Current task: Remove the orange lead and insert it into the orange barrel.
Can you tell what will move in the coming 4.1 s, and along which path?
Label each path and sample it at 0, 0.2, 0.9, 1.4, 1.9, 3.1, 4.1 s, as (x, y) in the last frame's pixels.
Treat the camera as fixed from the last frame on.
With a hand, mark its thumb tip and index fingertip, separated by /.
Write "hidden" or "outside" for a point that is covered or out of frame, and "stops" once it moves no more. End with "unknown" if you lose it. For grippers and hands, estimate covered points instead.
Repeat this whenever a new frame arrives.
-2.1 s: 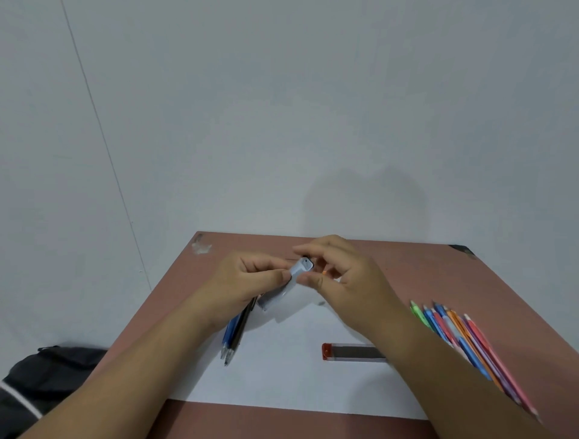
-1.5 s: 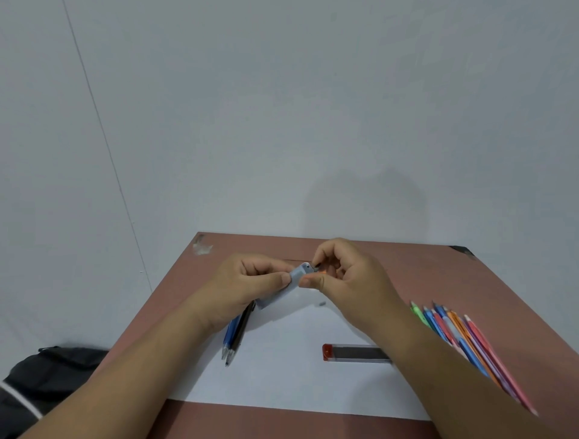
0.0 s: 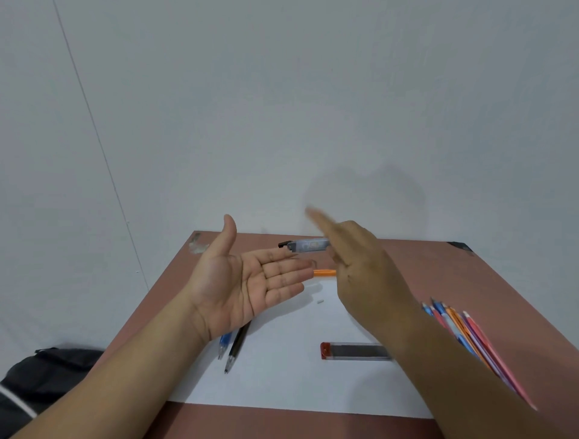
right hand: (340, 257)/(306, 210) (343, 260)/(311, 205) (337, 260)/(302, 216) (334, 255)/(309, 206) (334, 255)/(308, 206) (333, 252)/(321, 199) (335, 255)/(303, 222)

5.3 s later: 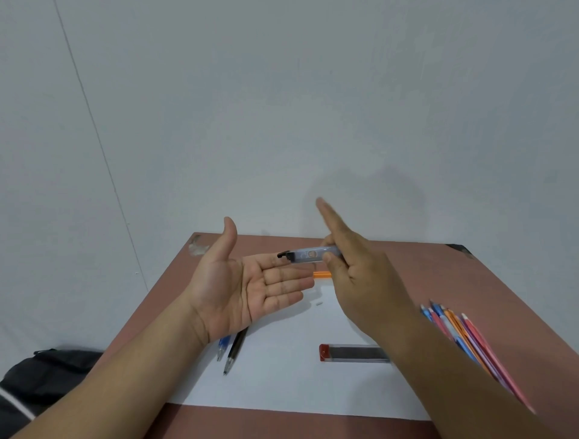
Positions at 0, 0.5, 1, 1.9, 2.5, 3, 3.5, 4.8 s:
blue lead case with black flip cap: (313, 255) (313, 255) (306, 250) (300, 244) (307, 255) (304, 253) (304, 241) (319, 252)
left hand: (233, 215)/(299, 262) (234, 216)/(300, 261) (237, 217)/(305, 261) (237, 217)/(301, 262) (236, 218)/(302, 261) (235, 218)/(302, 261) (236, 218)/(300, 259) (283, 255)/(286, 256)
right hand: (329, 248)/(318, 201) (331, 250)/(306, 212) (332, 250)/(287, 209) (321, 235)/(278, 184) (328, 241)/(282, 221) (328, 238)/(288, 230) (330, 235)/(297, 227) (332, 251)/(321, 225)

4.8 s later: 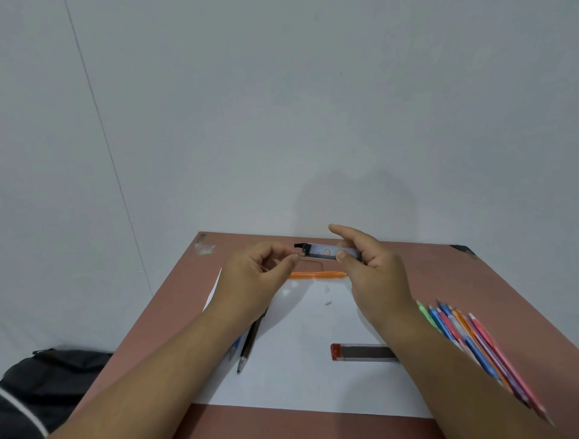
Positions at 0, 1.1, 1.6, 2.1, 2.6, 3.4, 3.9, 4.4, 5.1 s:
right hand: (342, 251)/(332, 225) (342, 252)/(333, 225) (344, 250)/(335, 223) (347, 248)/(338, 221) (348, 248)/(340, 221) (335, 264)/(325, 246) (338, 261)/(328, 244) stops

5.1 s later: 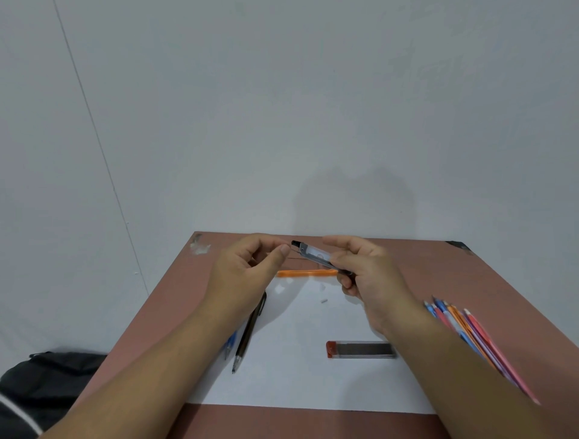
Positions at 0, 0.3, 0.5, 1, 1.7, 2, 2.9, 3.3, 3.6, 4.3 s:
blue lead case with black flip cap: (323, 258) (323, 259) (324, 259) (327, 257) (325, 253) (321, 253) (316, 256) (317, 257) (320, 258) (300, 321)
thin pencil lead: (295, 250) (294, 252) (295, 252) (284, 244) (285, 250) (289, 254) hidden hidden hidden (278, 245)
left hand: (286, 245)/(290, 245) (285, 246)/(289, 250) (283, 245)/(286, 249) (261, 238)/(265, 243) (270, 242)/(275, 247) (275, 244)/(278, 250) (256, 235)/(260, 242) (252, 234)/(259, 239) (245, 231)/(251, 236) (263, 239)/(267, 245)
right hand: (333, 258)/(322, 240) (333, 258)/(324, 239) (334, 258)/(324, 239) (337, 259)/(326, 238) (334, 255)/(327, 235) (328, 254)/(323, 238) (314, 261)/(318, 254) (317, 260)/(326, 223) (321, 262)/(322, 226) (304, 271)/(307, 265)

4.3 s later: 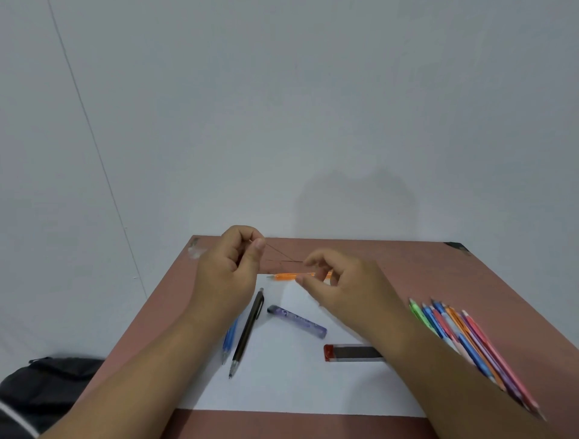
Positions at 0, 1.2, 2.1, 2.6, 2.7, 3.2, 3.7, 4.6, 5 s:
orange mechanical pencil: (300, 275) (315, 276) (297, 251) (292, 249) (292, 250) (293, 249) (292, 250) (295, 250) (292, 243)
thin pencil lead: (274, 248) (365, 227) (338, 230) (336, 232) (334, 233) (337, 232) (339, 233) (326, 237) hidden
left hand: (259, 242)/(263, 248) (314, 267)/(312, 267) (288, 255)/(300, 246) (286, 250)/(300, 239) (287, 250)/(300, 241) (291, 249)/(303, 236) (290, 252)/(301, 242) (294, 252)/(301, 242) (288, 250)/(292, 245)
right hand: (300, 275)/(304, 268) (365, 230)/(365, 236) (342, 238)/(344, 236) (343, 239)/(343, 239) (341, 239)/(342, 238) (338, 239)/(339, 234) (337, 240)/(338, 237) (335, 242)/(332, 236) (331, 243)/(327, 235)

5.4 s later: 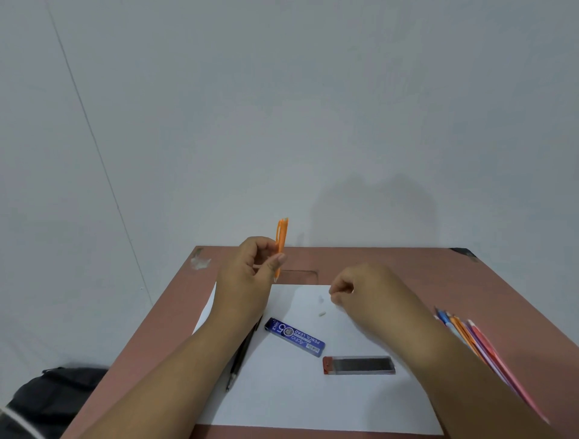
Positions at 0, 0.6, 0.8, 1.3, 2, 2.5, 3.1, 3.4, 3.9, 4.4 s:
orange mechanical pencil: (280, 248) (279, 250) (281, 252) (289, 257) (291, 258) (290, 257) (278, 250) (281, 252) (285, 255) (287, 255)
small white pencil eraser: (322, 314) (318, 275) (330, 245) (323, 248) (324, 246) (324, 261) (309, 240) (314, 243) (319, 247) (321, 248)
small clear pencil cap: (321, 299) (321, 299) (321, 299) (321, 299) (321, 299) (321, 299) (314, 301) (314, 296) (326, 250) (329, 247)
left hand: (281, 254)/(279, 250) (273, 254)/(283, 247) (275, 257)/(284, 249) (277, 262)/(290, 252) (283, 262)/(295, 256) (271, 262)/(286, 253) (270, 254)/(277, 248) (274, 258)/(281, 252) (274, 259)/(284, 251) (276, 261)/(287, 252)
right hand: (338, 290)/(333, 297) (326, 271)/(323, 278) (338, 249)/(329, 242) (330, 250)/(326, 246) (330, 249)/(327, 246) (330, 261)/(320, 262) (316, 300)/(305, 296) (320, 291)/(308, 287) (327, 254)/(331, 237) (330, 252)/(335, 239)

